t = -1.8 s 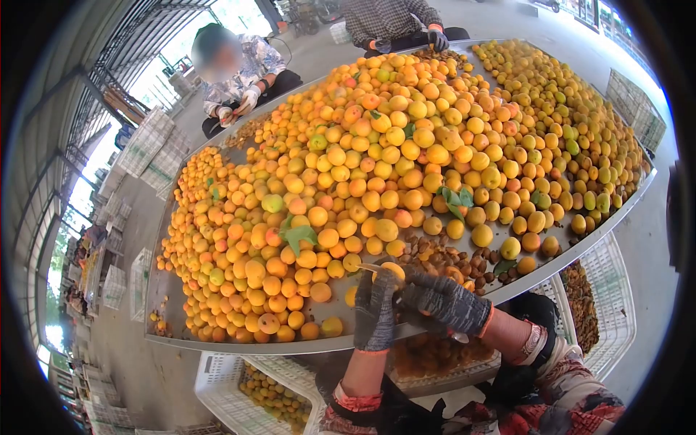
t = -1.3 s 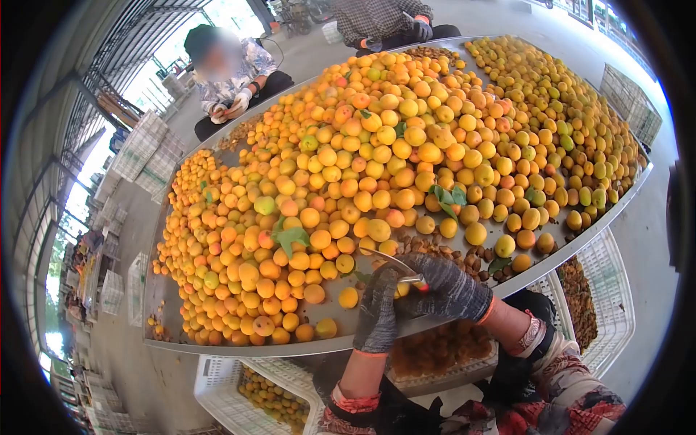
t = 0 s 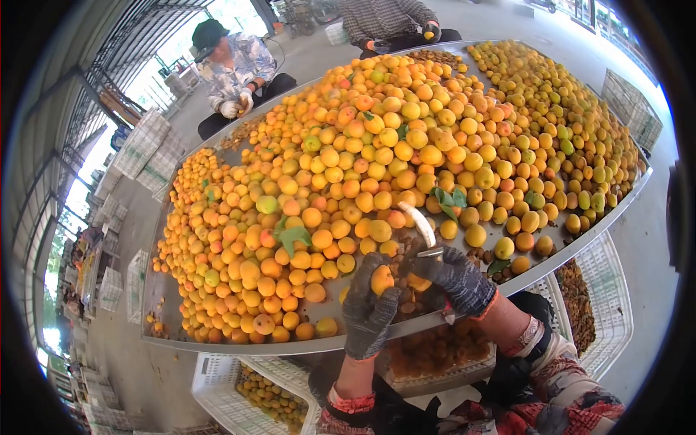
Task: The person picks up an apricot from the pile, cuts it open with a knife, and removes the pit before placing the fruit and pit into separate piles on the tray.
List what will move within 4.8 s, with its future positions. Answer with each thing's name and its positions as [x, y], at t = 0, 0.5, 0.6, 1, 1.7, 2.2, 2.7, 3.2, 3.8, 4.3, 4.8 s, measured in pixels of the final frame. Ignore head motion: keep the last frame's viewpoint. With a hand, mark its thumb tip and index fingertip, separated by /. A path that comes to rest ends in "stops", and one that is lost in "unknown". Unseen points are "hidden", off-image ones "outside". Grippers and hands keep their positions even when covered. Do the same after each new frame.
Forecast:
curved knife with red handle: [431, 250] [428, 258] [427, 259] [430, 254] [426, 311] [463, 220] [454, 223] [460, 210] [422, 261] [407, 220] [396, 268]
yellow-orange apricot: [383, 279] [407, 286] [404, 283] [405, 283] [362, 274] [384, 277] [390, 277] [387, 275] [407, 291] hidden hidden
red-blushed apricot: [396, 219] [396, 219] [396, 219] [396, 219] [396, 219] [396, 219] [396, 219] [396, 219] [396, 219] [396, 220] [377, 270]
left hand: [396, 288]/[374, 259] [413, 294]/[398, 265] [409, 289]/[394, 263] [408, 287]/[393, 262] [339, 268]/[362, 260] [396, 269]/[397, 262] [390, 271]/[391, 267] [397, 272]/[386, 266] [399, 290]/[398, 275] [435, 341]/[440, 321] [372, 282]/[372, 268]
right hand: [424, 270]/[414, 259] [427, 295]/[412, 279] [425, 286]/[412, 273] [425, 297]/[410, 278] [423, 326]/[414, 310] [435, 221]/[436, 198] [429, 224]/[433, 208] [441, 213]/[442, 200] [411, 283]/[408, 268] [402, 237]/[401, 220] [381, 285]/[371, 249]

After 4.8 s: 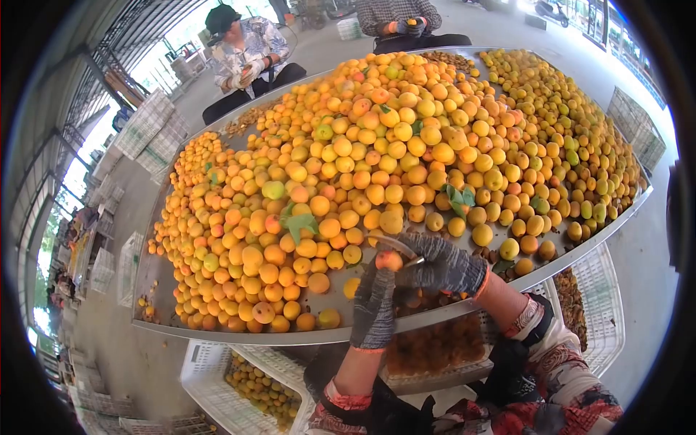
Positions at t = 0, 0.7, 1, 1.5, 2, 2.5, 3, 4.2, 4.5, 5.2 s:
curved knife with red handle: [411, 259] [404, 268] [407, 269] [402, 266] [402, 266] [404, 271] [426, 272] [431, 253] [412, 265] [411, 267]
red-blushed apricot: [388, 261] [382, 265] [386, 267] [389, 259] [392, 261] [398, 267] [411, 280] [383, 259] [386, 260] [394, 261]
left hand: [384, 272]/[383, 259] [382, 276]/[377, 258] [387, 277]/[381, 260] [390, 268]/[388, 255] [394, 269]/[393, 262] [399, 273]/[398, 266] [406, 290]/[409, 275] [373, 266]/[384, 256] [389, 278]/[395, 276] [400, 275]/[391, 256]
right hand: [396, 275]/[386, 239] [414, 299]/[408, 276] [416, 297]/[408, 274] [413, 297]/[404, 278] [415, 296]/[405, 276] [423, 304]/[412, 284] [424, 297]/[414, 257] [438, 284]/[435, 260] [420, 296]/[417, 274] [417, 297]/[414, 277]

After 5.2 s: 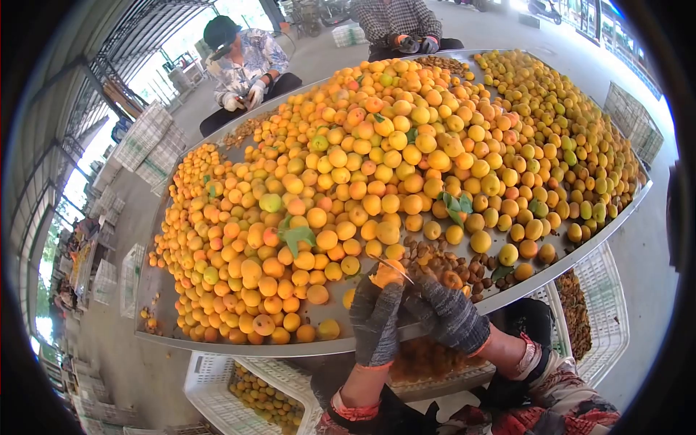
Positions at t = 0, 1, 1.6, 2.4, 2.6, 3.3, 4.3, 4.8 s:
red-blushed apricot: [388, 274] [399, 287] [400, 284] [399, 288] [396, 287] [400, 279] [391, 273] [394, 276]
left hand: [396, 287]/[386, 269] [402, 301]/[393, 276] [400, 298]/[399, 281] [392, 302]/[385, 279] [393, 300]/[388, 278] [398, 288]/[396, 273] [388, 283]/[394, 277] [395, 277]/[401, 277]
right hand: [414, 308]/[410, 289] [428, 313]/[415, 303] [421, 315]/[411, 296] [416, 318]/[405, 297] [418, 318]/[407, 300] [428, 314]/[415, 288] [419, 311]/[410, 279] [417, 317]/[403, 286]

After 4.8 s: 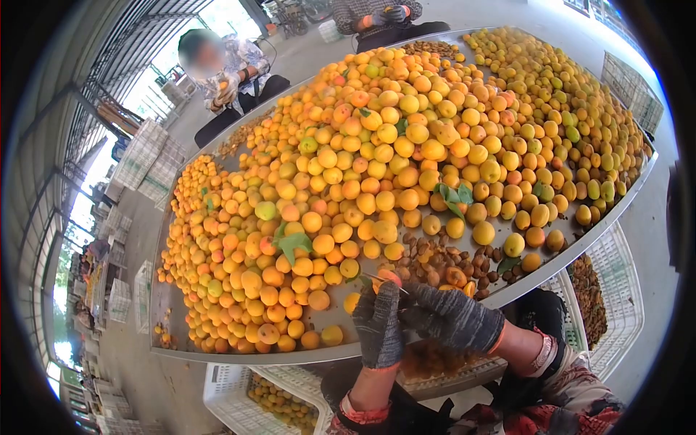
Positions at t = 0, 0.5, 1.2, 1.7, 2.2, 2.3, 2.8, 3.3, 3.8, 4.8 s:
curved knife with red handle: [399, 288] [431, 295] [405, 297] [404, 290] [404, 282] [402, 283] [425, 272] [417, 275] [437, 264] [448, 258]
red-blushed apricot: [387, 282] [371, 284] [375, 280] [388, 280] [388, 279] [387, 279] [408, 287] [413, 290] [406, 280] [429, 284]
left hand: [388, 284]/[395, 282] [369, 288]/[373, 280] [367, 284]/[382, 279] [386, 286]/[392, 285] [397, 286]/[395, 275] [394, 284]/[394, 275] [409, 300]/[409, 288] [409, 292]/[414, 284] [402, 289]/[407, 284] [445, 362]/[454, 342]
right hand: [413, 324]/[398, 291] [436, 318]/[427, 298] [419, 326]/[407, 300] [416, 323]/[406, 300] [425, 315]/[406, 304] [419, 320]/[402, 305] [419, 314]/[414, 275] [414, 310]/[418, 266] [419, 294]/[422, 264] [439, 300]/[439, 298]

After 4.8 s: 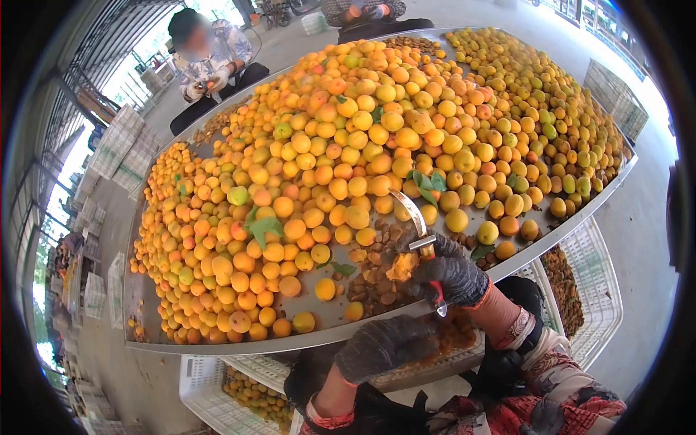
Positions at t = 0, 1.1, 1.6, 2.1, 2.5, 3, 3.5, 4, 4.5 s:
curved knife with red handle: [422, 240] [412, 246] [406, 257] [413, 241] [412, 240] [407, 245] [412, 248] [438, 263] [565, 248]
red-blushed apricot: [402, 266] [393, 266] [391, 271] [388, 265] [385, 258] [383, 260] [390, 261] [410, 275] [541, 251]
left hand: [422, 348]/[430, 327] [392, 287]/[376, 263] [387, 279]/[381, 265] [367, 269]/[373, 264] [379, 276]/[373, 261] [382, 276]/[376, 260] [382, 274]/[378, 258] [393, 280]/[397, 266] [385, 268]/[385, 254]
right hand: [413, 283]/[413, 280] [400, 277]/[395, 251] [401, 281]/[397, 265] [404, 266]/[397, 254] [405, 258]/[397, 255] [403, 259]/[395, 252] [405, 275]/[397, 255] [424, 279]/[418, 268] [553, 260]/[553, 244]

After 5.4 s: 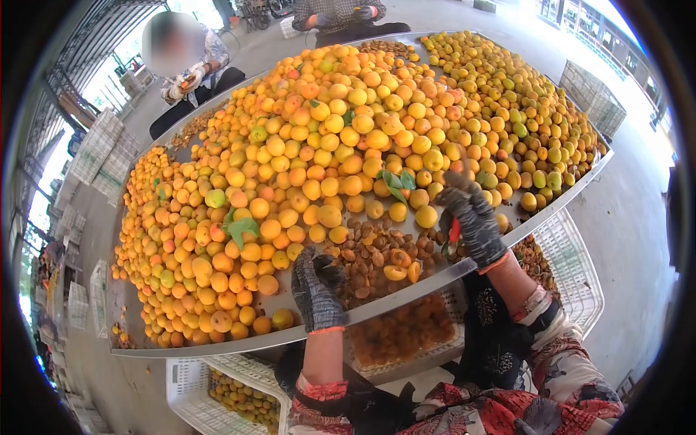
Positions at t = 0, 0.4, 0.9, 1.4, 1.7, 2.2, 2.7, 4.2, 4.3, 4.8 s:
curved knife with red handle: [462, 194] [394, 271] [410, 232] [417, 253] [401, 259] [403, 286] [354, 190] [335, 267] [336, 266] [339, 258]
orange apricot: [351, 185] [351, 185] [351, 185] [351, 185] [351, 185] [351, 185] [348, 182] [312, 251] [313, 251] [326, 255]
pitted apricot half: [414, 271] [412, 267] [409, 263] [419, 312] hidden hidden hidden hidden hidden hidden
pitted apricot half: [395, 272] [398, 269] [401, 266] [405, 262] [404, 281] [402, 313] hidden hidden hidden hidden
left hand: [307, 254]/[312, 251] [307, 253]/[312, 251] [298, 256]/[305, 253] [302, 255]/[310, 253] [301, 256]/[309, 252] [284, 260]/[294, 255] [296, 256]/[303, 252] [292, 264]/[318, 243] [295, 262]/[321, 244] [316, 264]/[320, 247]
right hand: [456, 199]/[451, 182] [402, 269]/[394, 253] [404, 255]/[399, 235] [417, 275]/[405, 245] [410, 268]/[404, 246] [405, 302]/[396, 279] [351, 201]/[352, 171] [347, 288]/[343, 265] [347, 289]/[341, 263] [351, 290]/[344, 259]

